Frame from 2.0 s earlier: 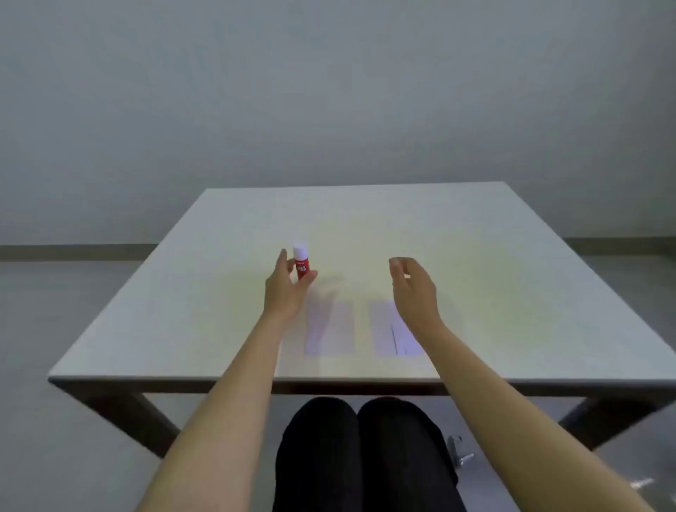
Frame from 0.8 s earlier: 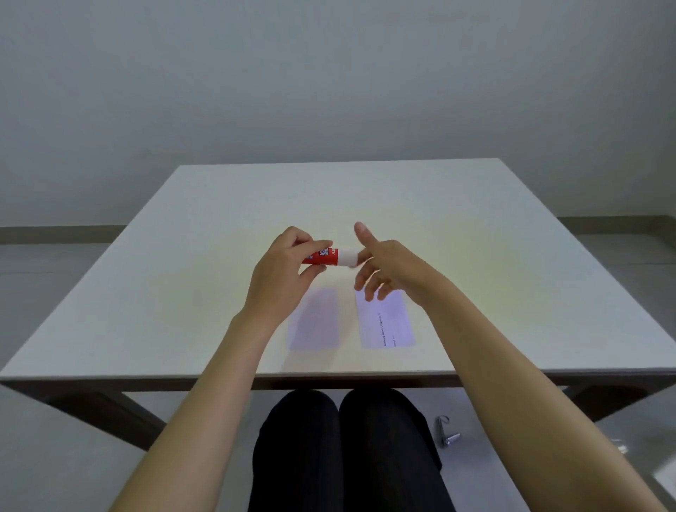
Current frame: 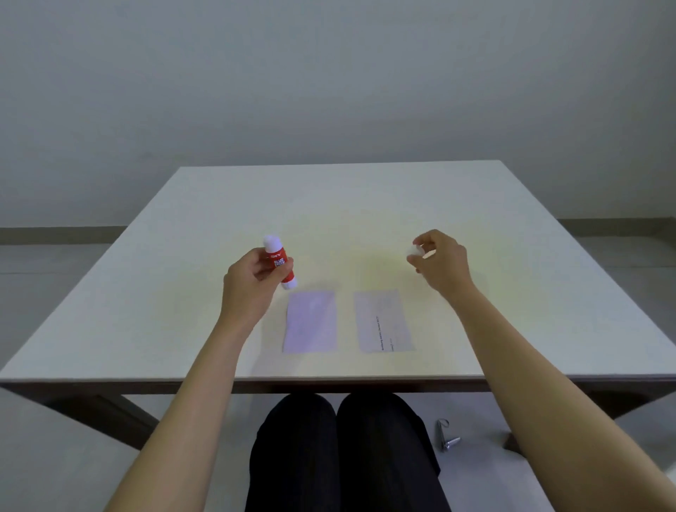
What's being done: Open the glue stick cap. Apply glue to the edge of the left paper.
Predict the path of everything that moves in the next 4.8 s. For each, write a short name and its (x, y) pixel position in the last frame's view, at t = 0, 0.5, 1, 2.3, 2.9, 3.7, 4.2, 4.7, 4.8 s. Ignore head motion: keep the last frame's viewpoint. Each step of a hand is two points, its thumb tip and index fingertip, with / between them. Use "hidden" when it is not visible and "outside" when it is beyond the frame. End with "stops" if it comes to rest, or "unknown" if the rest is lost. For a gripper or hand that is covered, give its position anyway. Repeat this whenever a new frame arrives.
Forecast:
red glue stick: (280, 262) (291, 253) (310, 247) (311, 253) (316, 254) (324, 285) (308, 301) (330, 290) (332, 290)
white glue stick cap: (415, 252) (414, 266) stops
left hand: (289, 263)/(287, 260) (292, 250)/(292, 243) (312, 241)/(312, 237) (311, 247)/(317, 246) (318, 250)/(323, 243) (301, 331)/(297, 283) (303, 338)/(302, 285) (302, 338)/(296, 283) (303, 338)/(297, 283)
right hand: (413, 255)/(416, 246) (391, 262)/(404, 229) (337, 244)/(330, 277) (334, 254)/(324, 272) (324, 256)/(304, 266) (315, 287)/(313, 280) (300, 306)/(296, 304) (318, 292)/(314, 288) (322, 291)/(318, 287)

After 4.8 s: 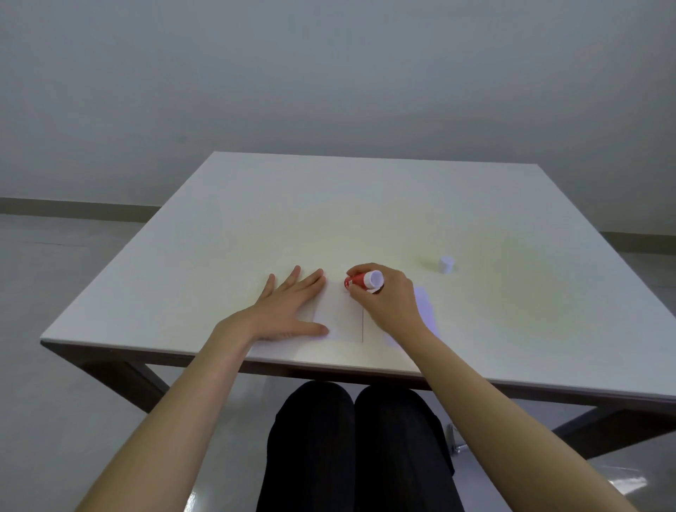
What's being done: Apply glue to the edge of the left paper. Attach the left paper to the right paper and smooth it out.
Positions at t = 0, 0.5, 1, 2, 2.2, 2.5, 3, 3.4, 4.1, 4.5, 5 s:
red glue stick: (361, 282) (360, 289) (356, 312) (370, 293) (378, 276) (350, 292) (381, 275) (356, 269) (302, 241) stops
left hand: (328, 327)/(324, 273) (329, 330)/(324, 272) (331, 332)/(324, 270) (328, 332)/(324, 272) (328, 333)/(324, 272) (329, 333)/(324, 272) (329, 313)/(319, 264) (357, 258)/(362, 270) (305, 236)/(301, 250) (311, 240)/(291, 226) (285, 237)/(279, 224)
right hand: (351, 282)/(347, 278) (352, 291)/(349, 285) (344, 318)/(340, 313) (359, 300)/(355, 298) (366, 280)/(364, 283) (337, 296)/(334, 295) (381, 269)/(376, 270) (360, 263)/(340, 278) (362, 304)/(351, 299) (307, 343)/(322, 314) (340, 329)/(346, 340)

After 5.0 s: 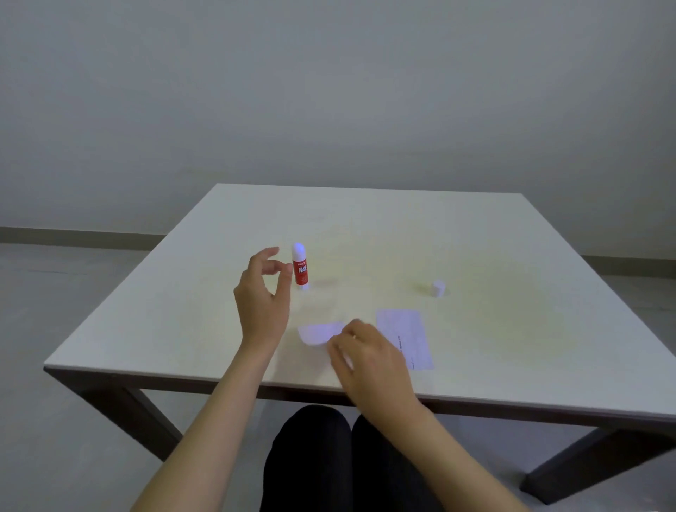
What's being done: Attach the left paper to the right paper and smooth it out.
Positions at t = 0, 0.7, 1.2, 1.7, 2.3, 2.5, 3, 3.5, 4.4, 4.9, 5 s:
blank white paper slip: (324, 334) (398, 298) (408, 327) (408, 332) (409, 335) (410, 335) (408, 337) (404, 337) (370, 330) stops
left hand: (285, 263)/(280, 251) (368, 308)/(362, 301) (378, 330)/(365, 320) (375, 337)/(364, 328) (375, 340)/(365, 331) (375, 342)/(365, 331) (384, 338)/(391, 310) (386, 357)/(381, 307) (357, 357)/(355, 303) stops
right hand: (337, 351)/(343, 362) (425, 317)/(421, 316) (435, 333)/(431, 339) (434, 340)/(432, 348) (435, 345)/(432, 349) (437, 347)/(433, 349) (436, 345)/(441, 339) (432, 336)/(431, 330) (371, 334)/(370, 299) (370, 368)/(368, 323) (373, 383)/(370, 334)

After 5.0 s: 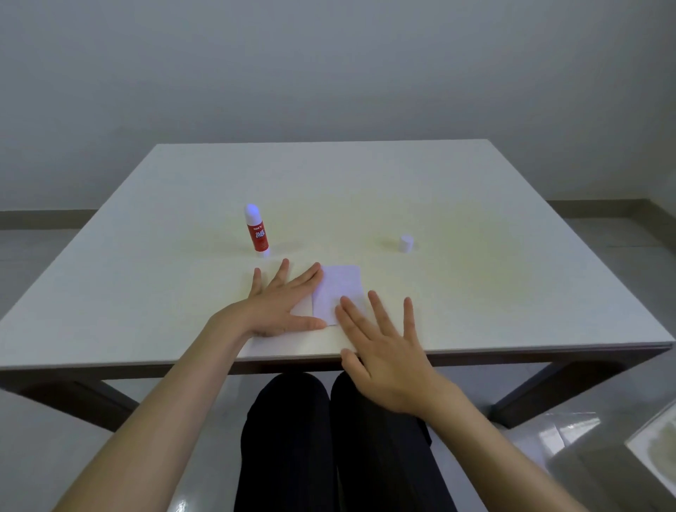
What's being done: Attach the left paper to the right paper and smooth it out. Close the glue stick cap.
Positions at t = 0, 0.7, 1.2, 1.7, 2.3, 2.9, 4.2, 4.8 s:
red glue stick: (257, 231) (257, 231) (257, 231) (257, 231) (257, 231) (257, 231) (260, 225) (297, 217)
left hand: (326, 321)/(322, 265) (324, 321)/(321, 268) (325, 321)/(322, 267) (326, 322)/(322, 268) (325, 322)/(322, 268) (326, 324)/(322, 269) (267, 222)/(270, 228) (297, 205)/(307, 198)
right hand: (344, 346)/(338, 297) (354, 331)/(356, 326) (322, 299)/(333, 263) (312, 331)/(312, 284) (326, 303)/(336, 263) (319, 326)/(323, 282) (351, 300)/(357, 296) (312, 235)/(312, 245)

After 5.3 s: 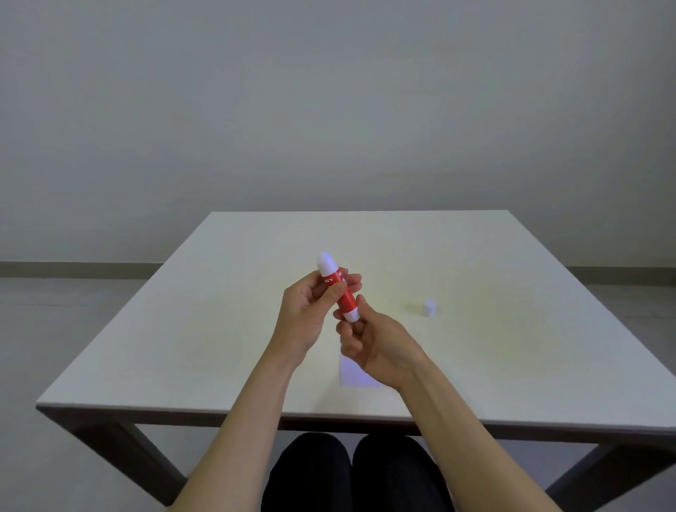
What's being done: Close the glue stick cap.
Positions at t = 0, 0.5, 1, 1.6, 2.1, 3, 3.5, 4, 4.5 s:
red glue stick: (339, 288) (340, 292) (344, 298) (324, 298) (334, 306) (338, 315) (334, 301) (334, 287) (310, 286)
white glue stick cap: (429, 307) (429, 307) (429, 307) (413, 313) (360, 293) (364, 309) (355, 291) (352, 278) (307, 272)
left hand: (341, 280)/(347, 274) (339, 282)/(346, 278) (345, 289)/(348, 284) (338, 301)/(338, 284) (346, 313)/(349, 298) (352, 321)/(361, 303) (348, 309)/(353, 295) (342, 296)/(340, 287) (316, 283)/(302, 279)
right hand: (353, 296)/(337, 315) (356, 298)/(337, 324) (345, 329)/(364, 315) (413, 316)/(414, 309) (366, 298)/(361, 281) (360, 294)/(378, 316) (353, 291)/(352, 286) (337, 276)/(356, 282) (374, 285)/(377, 292)

